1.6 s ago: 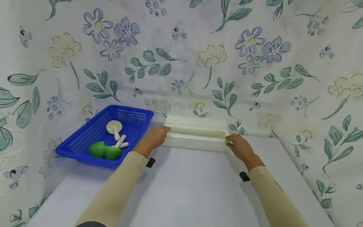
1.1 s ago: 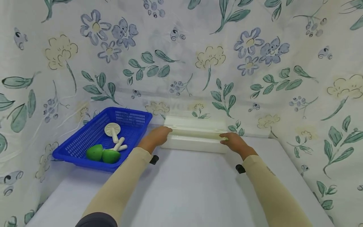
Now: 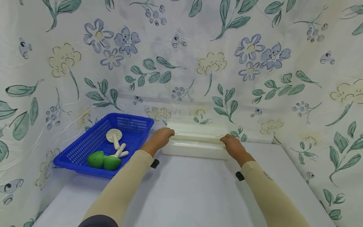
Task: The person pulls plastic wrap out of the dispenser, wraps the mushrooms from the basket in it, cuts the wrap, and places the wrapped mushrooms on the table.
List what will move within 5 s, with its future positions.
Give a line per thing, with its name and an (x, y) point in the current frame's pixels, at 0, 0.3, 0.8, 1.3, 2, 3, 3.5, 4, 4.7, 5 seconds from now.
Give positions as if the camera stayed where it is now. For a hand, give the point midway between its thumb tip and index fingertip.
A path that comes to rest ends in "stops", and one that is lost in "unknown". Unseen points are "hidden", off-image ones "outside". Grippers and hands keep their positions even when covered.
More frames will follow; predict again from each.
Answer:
clear plastic wrap sheet: (197, 139) (197, 136) (198, 131) (199, 127) (200, 121) (201, 115) (202, 111) (203, 107) (204, 112) (204, 122)
left hand: (163, 135) (161, 131) (161, 126) (161, 119) (162, 106) (160, 96) (157, 87) (156, 80) (151, 91) (146, 106)
right hand: (212, 140) (214, 136) (217, 130) (220, 122) (223, 110) (227, 99) (232, 90) (237, 83) (244, 95) (247, 113)

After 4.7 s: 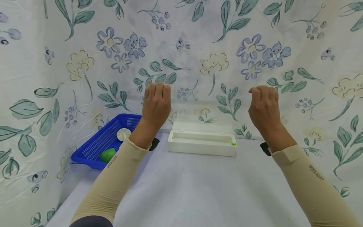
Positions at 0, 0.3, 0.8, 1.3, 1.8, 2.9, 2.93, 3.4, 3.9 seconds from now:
clear plastic wrap sheet: (207, 110) (207, 118) (207, 140) (205, 172) (205, 185) (202, 185) stops
left hand: (158, 90) (154, 104) (150, 138) (148, 181) (158, 213) outside (158, 226) (142, 167) (126, 136)
right hand: (244, 92) (247, 108) (252, 144) (250, 196) outside outside outside (229, 182) (228, 144)

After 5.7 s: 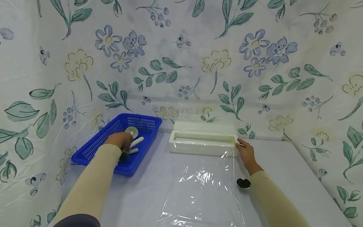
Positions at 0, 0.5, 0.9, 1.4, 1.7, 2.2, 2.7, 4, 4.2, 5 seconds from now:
green-capped toy mushroom: (132, 144) (142, 130) (157, 130) (173, 135) (179, 140) (193, 156) (199, 168) (209, 195) (209, 195) (199, 188)
left hand: (122, 147) (134, 132) (147, 130) (161, 135) (167, 139) (179, 154) (184, 165) (195, 192) (196, 189) (164, 223)
right hand: (227, 141) (227, 141) (227, 141) (227, 141) (227, 141) (227, 141) (226, 142) (227, 141) (227, 140) (227, 189)

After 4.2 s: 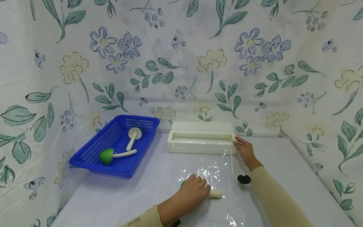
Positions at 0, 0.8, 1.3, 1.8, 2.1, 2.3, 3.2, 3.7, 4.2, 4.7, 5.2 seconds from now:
green-capped toy mushroom: (208, 193) (198, 187) (198, 187) (198, 187) (198, 185) (200, 180) (200, 172) (200, 167) (201, 161) (201, 154) (202, 155)
clear plastic wrap sheet: (207, 177) (207, 177) (200, 178) (202, 175) (201, 170) (203, 169) (203, 165) (203, 163) (204, 161) (204, 157) (203, 158)
left hand: (195, 188) (164, 223) (160, 219) (163, 195) (166, 175) (166, 166) (172, 170) (172, 171) (174, 161) (173, 156) (171, 153)
right hand: (225, 139) (225, 186) outside (226, 205) (223, 183) (222, 173) (216, 175) (211, 174) (212, 167) (212, 158) (210, 158)

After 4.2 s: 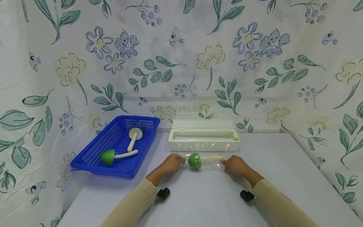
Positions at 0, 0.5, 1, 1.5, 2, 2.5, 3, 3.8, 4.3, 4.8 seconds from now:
green-capped toy mushroom: (202, 160) (203, 153) (203, 154) (207, 155) (215, 148) stops
clear plastic wrap sheet: (205, 159) (205, 155) (204, 156) (206, 156) (186, 154) stops
left hand: (176, 160) (175, 155) (172, 152) (174, 152) (182, 137) (215, 138) (226, 138) stops
right hand: (214, 164) (214, 155) (212, 156) (215, 155) (227, 140) (221, 140) (222, 138) stops

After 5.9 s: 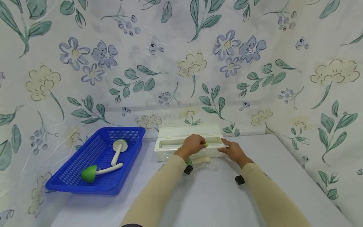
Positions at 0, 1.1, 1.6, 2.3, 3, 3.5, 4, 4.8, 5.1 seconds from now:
green-capped toy mushroom: (196, 162) (196, 162) (196, 162) (196, 162) (196, 162) (196, 162) (186, 180) (184, 175) (188, 172)
clear plastic wrap sheet: (202, 163) (202, 163) (202, 163) (202, 163) (202, 163) (191, 162) (195, 169) (193, 166) (195, 165)
small green slide cutter: (206, 146) (190, 146) (176, 147) (157, 149) (157, 149) hidden hidden (156, 149) (156, 149)
left hand: (197, 145) (181, 147) (167, 148) (145, 149) (148, 148) (155, 151) (160, 156) (175, 170) (180, 169)
right hand: (210, 143) (211, 143) (210, 143) (209, 144) (210, 145) (203, 150) (195, 166) (191, 164) (192, 164)

